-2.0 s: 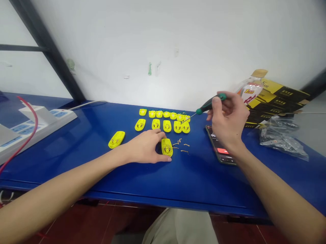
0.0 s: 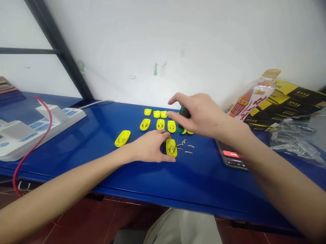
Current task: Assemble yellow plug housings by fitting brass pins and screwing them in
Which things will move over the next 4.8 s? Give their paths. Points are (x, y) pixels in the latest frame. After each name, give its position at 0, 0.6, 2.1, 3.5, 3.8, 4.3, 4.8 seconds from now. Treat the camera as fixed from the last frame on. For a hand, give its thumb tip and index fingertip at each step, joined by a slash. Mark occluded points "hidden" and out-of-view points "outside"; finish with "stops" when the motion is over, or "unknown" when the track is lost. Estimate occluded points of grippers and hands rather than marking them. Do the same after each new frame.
right hand: (172, 113)/(169, 105) (178, 117)/(170, 109) (177, 117)/(174, 112) (179, 121)/(176, 114) (176, 121)/(174, 111) (181, 123)/(171, 109) (175, 121)/(174, 113)

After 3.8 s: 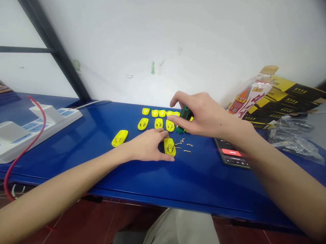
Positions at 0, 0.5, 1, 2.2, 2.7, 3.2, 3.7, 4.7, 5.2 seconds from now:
green and black screwdriver: (181, 125) (181, 125) (180, 125) (177, 123) stops
right hand: (174, 118)/(171, 109) (178, 120)/(168, 107) (172, 118)/(171, 111) (170, 119)/(171, 112) (171, 116)/(178, 113) (168, 117)/(177, 113) (170, 118)/(167, 107) (169, 117)/(162, 101) (167, 118)/(165, 107)

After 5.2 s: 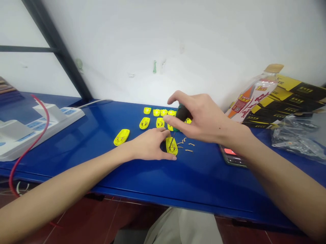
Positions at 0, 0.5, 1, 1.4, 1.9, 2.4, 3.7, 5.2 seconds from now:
green and black screwdriver: (178, 123) (179, 124) (176, 123) (177, 122) (177, 122) (176, 122) (178, 122) (204, 113)
yellow plug housing: (172, 146) (172, 145) (172, 146) (172, 146) (172, 146) (172, 146) (172, 146) (151, 123)
left hand: (178, 158)/(170, 142) (179, 159)/(169, 143) (179, 158)/(171, 142) (178, 159)/(170, 143) (179, 159)/(168, 144) (178, 159)/(169, 142) (179, 159)/(169, 143) (154, 131)/(153, 118)
right hand: (170, 117)/(167, 106) (170, 115)/(166, 105) (170, 117)/(165, 104) (173, 117)/(165, 106) (170, 120)/(166, 105) (171, 118)/(168, 106) (171, 117)/(170, 105) (205, 115)/(206, 113)

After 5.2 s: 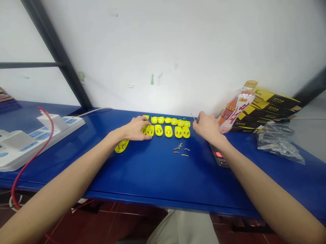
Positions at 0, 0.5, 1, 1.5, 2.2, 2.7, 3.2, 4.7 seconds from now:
green and black screwdriver: (197, 121) (195, 125) hidden hidden (194, 131) stops
yellow plug housing: (121, 146) (121, 146) (124, 144) (149, 152) (164, 151) (164, 152) (165, 150) (166, 146)
thin brass pin: (176, 152) (176, 152) (176, 152) (176, 152) hidden hidden (167, 142) (167, 144)
left hand: (152, 138)/(151, 125) (147, 130)/(144, 119) (118, 156)/(131, 138) (146, 165)/(152, 146) (170, 164)/(166, 146) (169, 164)/(164, 146) (171, 161)/(164, 146) (171, 157)/(166, 140)
right hand: (198, 122)/(199, 120) (197, 128)/(198, 124) (194, 123)/(197, 122) (184, 139)/(182, 140) (175, 151)/(175, 154) (174, 145)/(173, 147) (168, 142)/(167, 141) (168, 142)/(166, 144)

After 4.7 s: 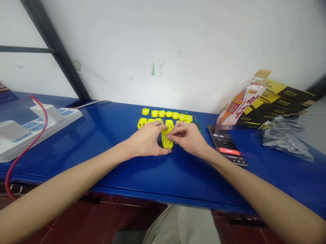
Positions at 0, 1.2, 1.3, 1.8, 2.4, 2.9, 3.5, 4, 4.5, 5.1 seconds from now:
yellow plug housing: (167, 140) (168, 147) (168, 147) (168, 147) stops
left hand: (172, 151)/(167, 134) (173, 160)/(171, 140) (173, 161)/(171, 140) (173, 160)/(171, 140) (173, 160)/(171, 140) (172, 160)/(171, 140) (173, 160)/(170, 140) (173, 160)/(171, 140) (174, 159)/(166, 142) (174, 158)/(167, 142)
right hand: (169, 136)/(167, 138) (181, 141)/(178, 143) (183, 138)/(179, 140) (183, 143)/(181, 143) (183, 137)/(184, 137) (180, 144)/(179, 142) (183, 144)/(178, 142) (176, 135)/(173, 136) (172, 139)/(171, 141) (171, 138)/(170, 140)

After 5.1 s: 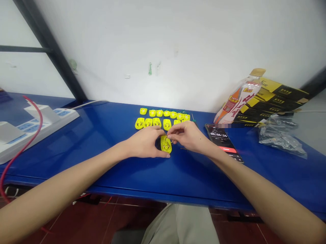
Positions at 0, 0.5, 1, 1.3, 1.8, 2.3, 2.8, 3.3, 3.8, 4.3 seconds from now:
right hand: (169, 137)/(167, 139) (168, 139)/(169, 143) (168, 140)/(168, 144) (168, 140)/(168, 144) (169, 139)/(169, 143) (168, 141)/(169, 145) (168, 142)/(167, 144) (171, 139)/(168, 142) (194, 119)/(195, 119) (197, 126)/(201, 125)

